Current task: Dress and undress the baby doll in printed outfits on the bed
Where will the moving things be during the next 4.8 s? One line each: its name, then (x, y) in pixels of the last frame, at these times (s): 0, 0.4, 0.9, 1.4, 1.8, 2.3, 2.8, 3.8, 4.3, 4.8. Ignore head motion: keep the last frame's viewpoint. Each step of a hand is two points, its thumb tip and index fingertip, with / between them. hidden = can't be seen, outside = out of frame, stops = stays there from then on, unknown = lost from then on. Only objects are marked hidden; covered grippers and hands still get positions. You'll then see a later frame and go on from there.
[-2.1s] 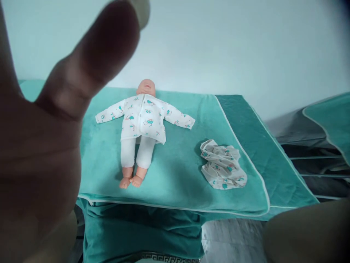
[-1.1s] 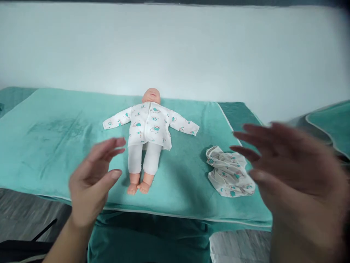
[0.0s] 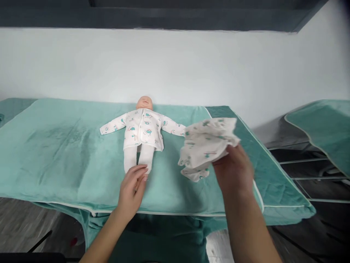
white printed baby pants: (207, 145) (173, 162) (160, 169) (136, 172) (132, 166) (139, 167) (137, 169) (126, 157) (125, 177) (146, 196)
left hand: (145, 178)/(149, 169) (139, 161)/(139, 149) (126, 146)/(127, 142) (115, 159)/(111, 150) (107, 154)/(95, 155) (122, 165)/(123, 158) (125, 160)/(131, 156) (98, 142)/(115, 133) (103, 165)/(102, 166) (139, 180)/(143, 178)
right hand: (221, 144)/(217, 143) (187, 158)/(189, 160) (169, 167)/(174, 168) (111, 165)/(122, 163) (101, 151)/(105, 142) (108, 132)/(122, 131) (117, 139)/(122, 145) (116, 149)/(117, 147) (112, 175)/(113, 167) unknown

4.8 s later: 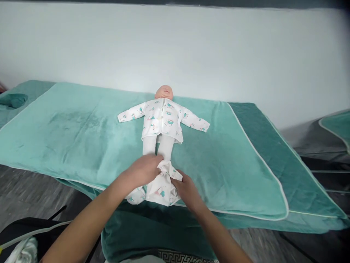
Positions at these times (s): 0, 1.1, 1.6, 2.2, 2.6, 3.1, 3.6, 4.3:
white printed baby pants: (161, 185) (162, 167) (163, 151) (163, 143) (162, 144) (154, 148) (159, 146) (158, 143)
left hand: (160, 168)/(163, 167) (168, 149)/(169, 145) (160, 130)/(166, 125) (152, 125)/(160, 117) (159, 130)/(163, 122) (158, 133)/(155, 132) (162, 137)/(162, 132) (156, 132)/(153, 133)

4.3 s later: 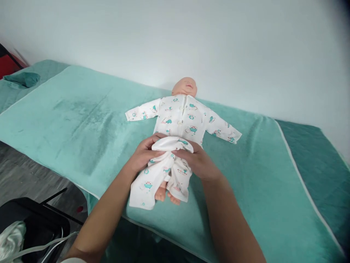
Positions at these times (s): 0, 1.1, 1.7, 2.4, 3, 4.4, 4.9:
white printed baby pants: (165, 167) (168, 171) (176, 189) (171, 201) (171, 201) (159, 183) (159, 183)
left hand: (166, 151)/(162, 149) (164, 155)/(167, 149) (172, 174)/(169, 173) (158, 206)/(156, 212) (151, 197)/(152, 197) (142, 157)/(138, 156) (147, 177)/(142, 187)
right hand: (169, 152)/(166, 150) (167, 163)/(162, 154) (168, 166)/(168, 165) (169, 172)/(172, 172) (163, 174)/(169, 175) (162, 172)/(162, 168) (163, 169)/(158, 162)

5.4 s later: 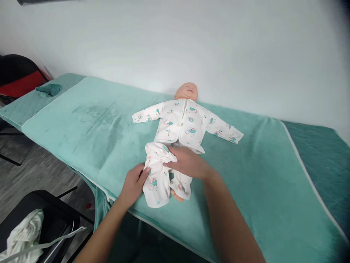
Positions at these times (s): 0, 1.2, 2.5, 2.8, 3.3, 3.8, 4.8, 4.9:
white printed baby pants: (161, 175) (164, 164) (164, 166) (165, 166) stops
left hand: (150, 167)/(146, 177) (152, 146)/(149, 154) (152, 144)/(149, 152) (152, 144)/(148, 153) (153, 165)/(151, 164) (149, 169)/(148, 167) (149, 163)/(148, 158) (149, 164)/(149, 158)

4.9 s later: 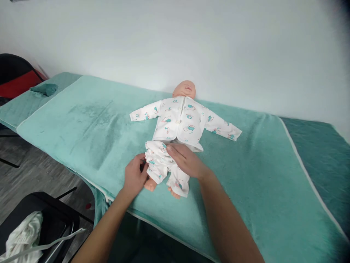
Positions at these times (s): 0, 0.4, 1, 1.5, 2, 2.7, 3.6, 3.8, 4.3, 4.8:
white printed baby pants: (166, 166) (165, 167) (170, 165) (170, 165) (169, 164) (167, 167) (171, 157) (173, 152) (173, 153) (173, 155)
left hand: (147, 163)/(147, 157) (146, 163)/(146, 158) (168, 140)/(169, 132) (142, 123)/(140, 127) (154, 144)/(153, 142) (153, 161)/(153, 157) (154, 134)/(150, 135) (155, 126)/(153, 125) (162, 133)/(159, 134) (164, 138)/(166, 132)
right hand: (165, 145)/(172, 159) (159, 151)/(172, 156) (180, 139)/(184, 133) (224, 130)/(224, 134) (190, 149)/(194, 154) (188, 161)/(191, 158) (194, 138)/(199, 141) (198, 128)/(204, 132) (195, 132)/(198, 141) (190, 141)/(186, 139)

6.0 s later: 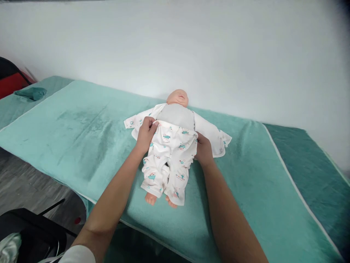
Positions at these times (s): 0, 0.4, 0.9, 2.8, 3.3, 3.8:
white printed baby pants: (170, 156) (170, 156) (170, 156) (173, 151) (178, 150) (177, 150)
left hand: (157, 122)/(155, 124) (165, 124)/(163, 123) (168, 114)/(165, 115) (157, 134)/(159, 129) (162, 132)/(161, 131) (158, 130)/(160, 130)
right hand: (188, 138)/(183, 136) (188, 139)/(187, 135) (182, 131)/(187, 130) (191, 136)/(190, 134) (191, 133)/(187, 137) unknown

